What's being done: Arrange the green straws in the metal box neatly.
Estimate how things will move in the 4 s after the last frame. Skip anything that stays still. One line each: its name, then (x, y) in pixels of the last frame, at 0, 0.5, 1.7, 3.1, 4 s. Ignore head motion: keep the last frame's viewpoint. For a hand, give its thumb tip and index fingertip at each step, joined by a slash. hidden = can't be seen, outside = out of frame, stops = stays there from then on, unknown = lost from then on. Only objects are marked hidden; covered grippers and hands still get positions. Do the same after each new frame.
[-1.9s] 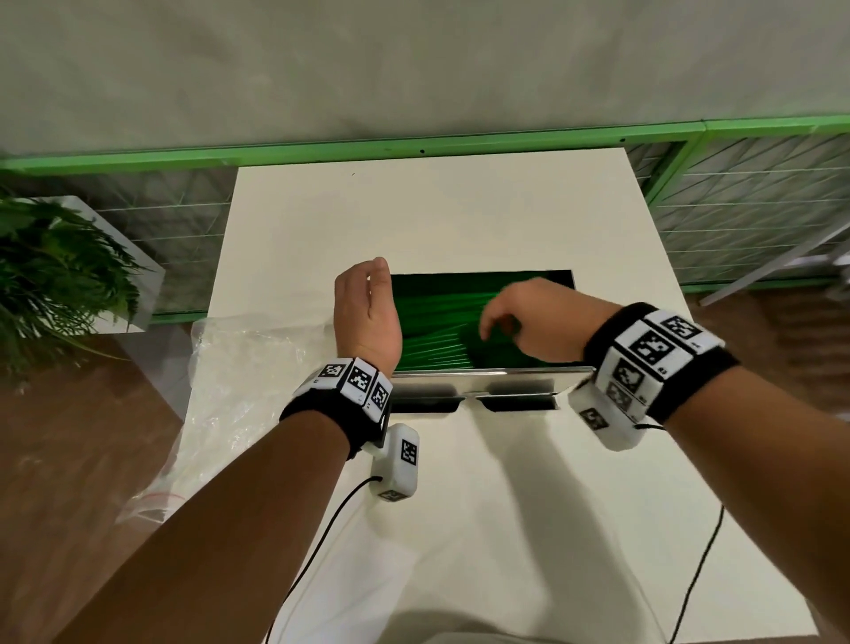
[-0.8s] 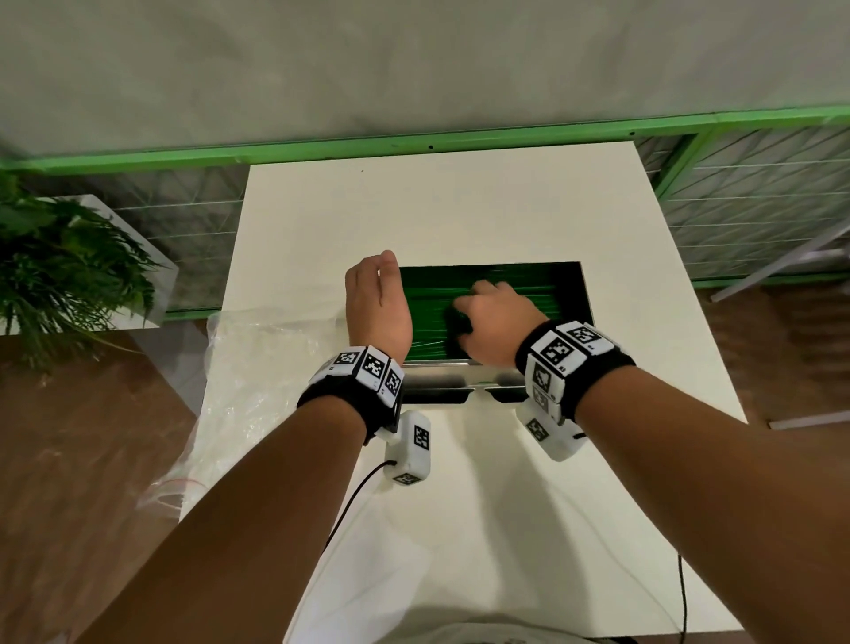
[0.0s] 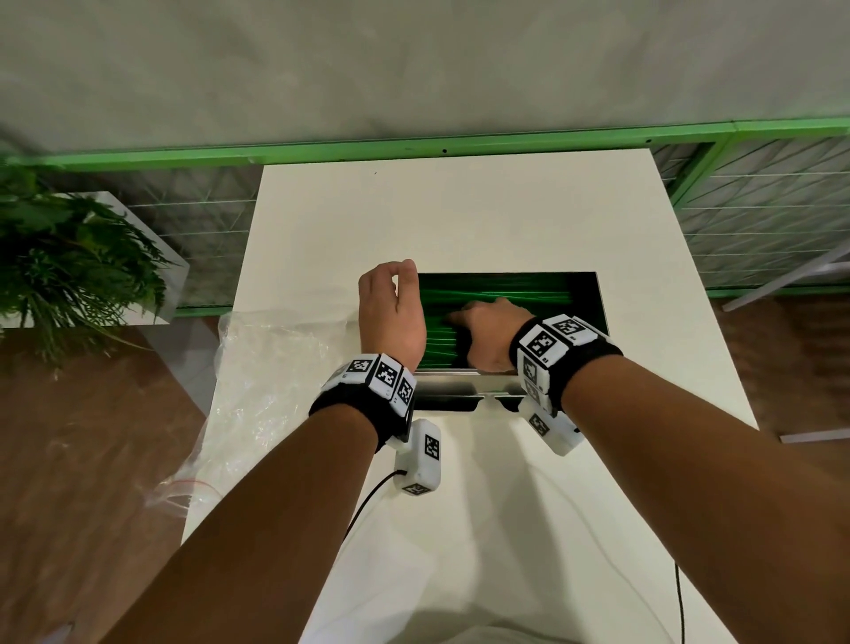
bunch of green straws: (458, 308) (452, 315) (460, 324) (462, 319) (481, 300)
right hand: (472, 354)/(443, 324) (463, 352)/(454, 317) (483, 353)/(482, 333) (485, 345)/(487, 356) (450, 348)/(428, 334)

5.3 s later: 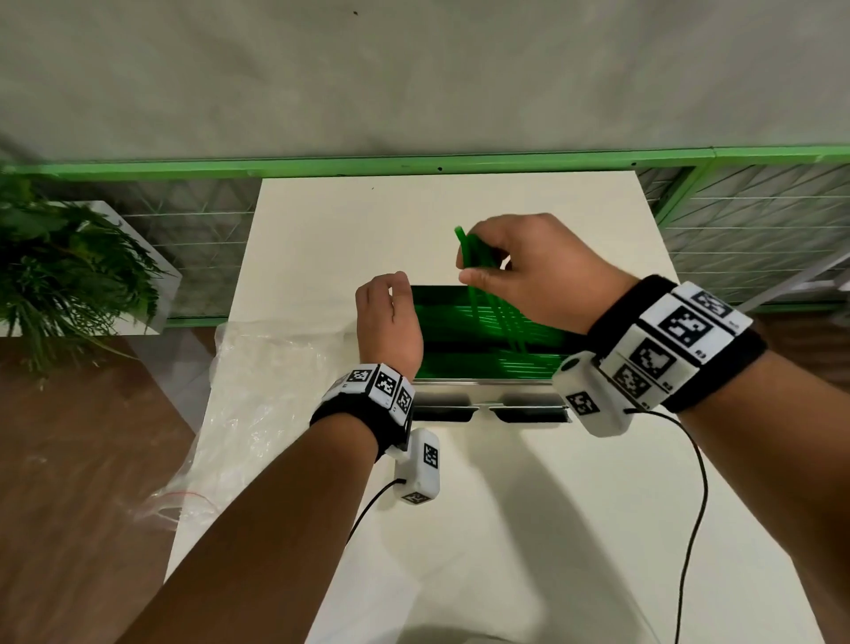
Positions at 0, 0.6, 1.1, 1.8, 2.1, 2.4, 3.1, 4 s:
bunch of green straws: (489, 325) (443, 342) (483, 341) (489, 341) (489, 342) (467, 340) (475, 342) (494, 346)
left hand: (394, 281)/(403, 276) (385, 282)/(398, 278) (403, 279)/(409, 282) (404, 279)/(409, 283) (404, 280)/(410, 285) (401, 282)/(408, 287) (400, 283)/(406, 285) (405, 327)/(407, 324)
right hand: (462, 272)/(468, 272) (451, 339)/(432, 299) (544, 361)/(539, 354) (586, 316)/(576, 313) (559, 340)/(546, 327) (486, 355)/(475, 340) (514, 337)/(493, 344) (604, 390)/(566, 349)

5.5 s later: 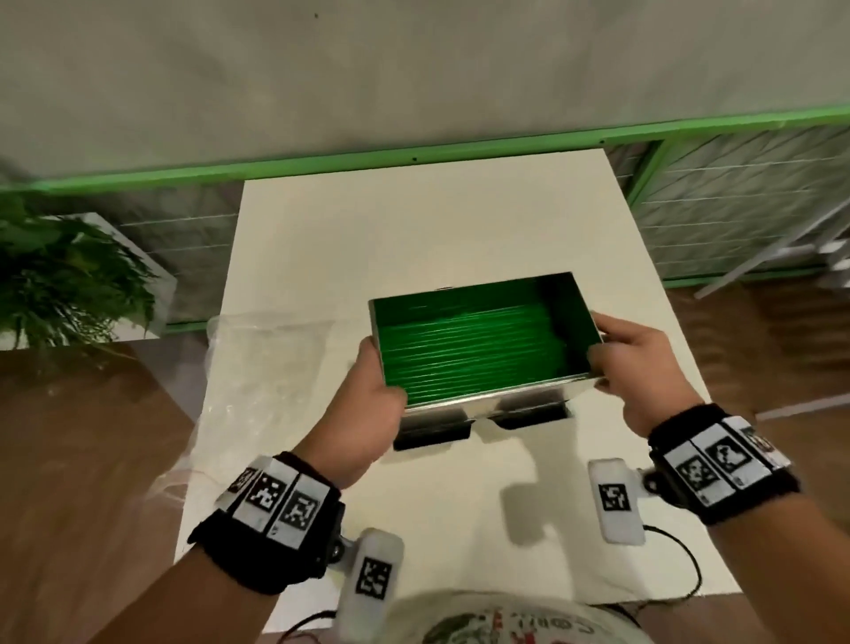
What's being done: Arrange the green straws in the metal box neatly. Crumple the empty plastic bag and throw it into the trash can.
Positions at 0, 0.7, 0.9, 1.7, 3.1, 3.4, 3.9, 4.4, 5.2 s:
rectangular metal box: (482, 349) (488, 341) (459, 324) (463, 307) stops
bunch of green straws: (475, 353) (481, 342) (454, 324) (461, 305) stops
clear plastic bag: (262, 396) (262, 396) (262, 396) (262, 396) (325, 452) (303, 416) (251, 399) (252, 464) (511, 490)
left hand: (377, 401)/(407, 340) (383, 389)/(407, 333) (368, 371)/(390, 321) (378, 337)/(396, 289) (306, 445)/(330, 396) (292, 455)/(289, 391) (207, 448)/(168, 342) (233, 567)/(227, 456) (529, 504)/(498, 427)
right hand: (585, 373)/(553, 318) (589, 359)/(561, 303) (557, 344)/(527, 291) (553, 321)/(526, 281) (314, 444)/(296, 428) (279, 422)/(251, 403) (243, 416)/(198, 352) (141, 426)/(127, 432) (412, 435)/(404, 446)

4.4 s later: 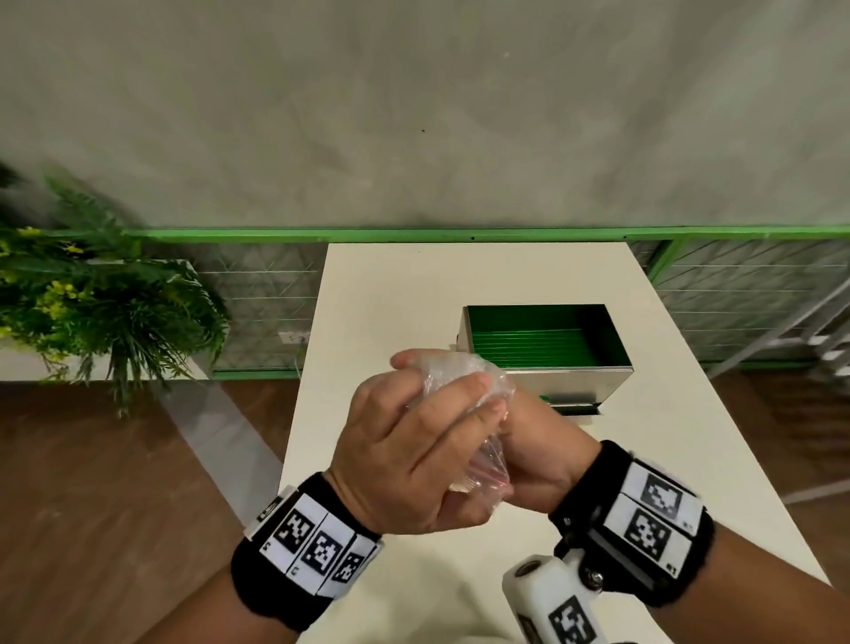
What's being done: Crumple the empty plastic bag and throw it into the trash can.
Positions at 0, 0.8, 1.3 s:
clear plastic bag: (471, 418) (685, 462) (694, 477)
left hand: (503, 470)/(495, 391) (679, 463)/(645, 407) (695, 488)/(736, 462)
right hand: (418, 374)/(402, 379) (583, 408)/(587, 410) (645, 510)/(604, 504)

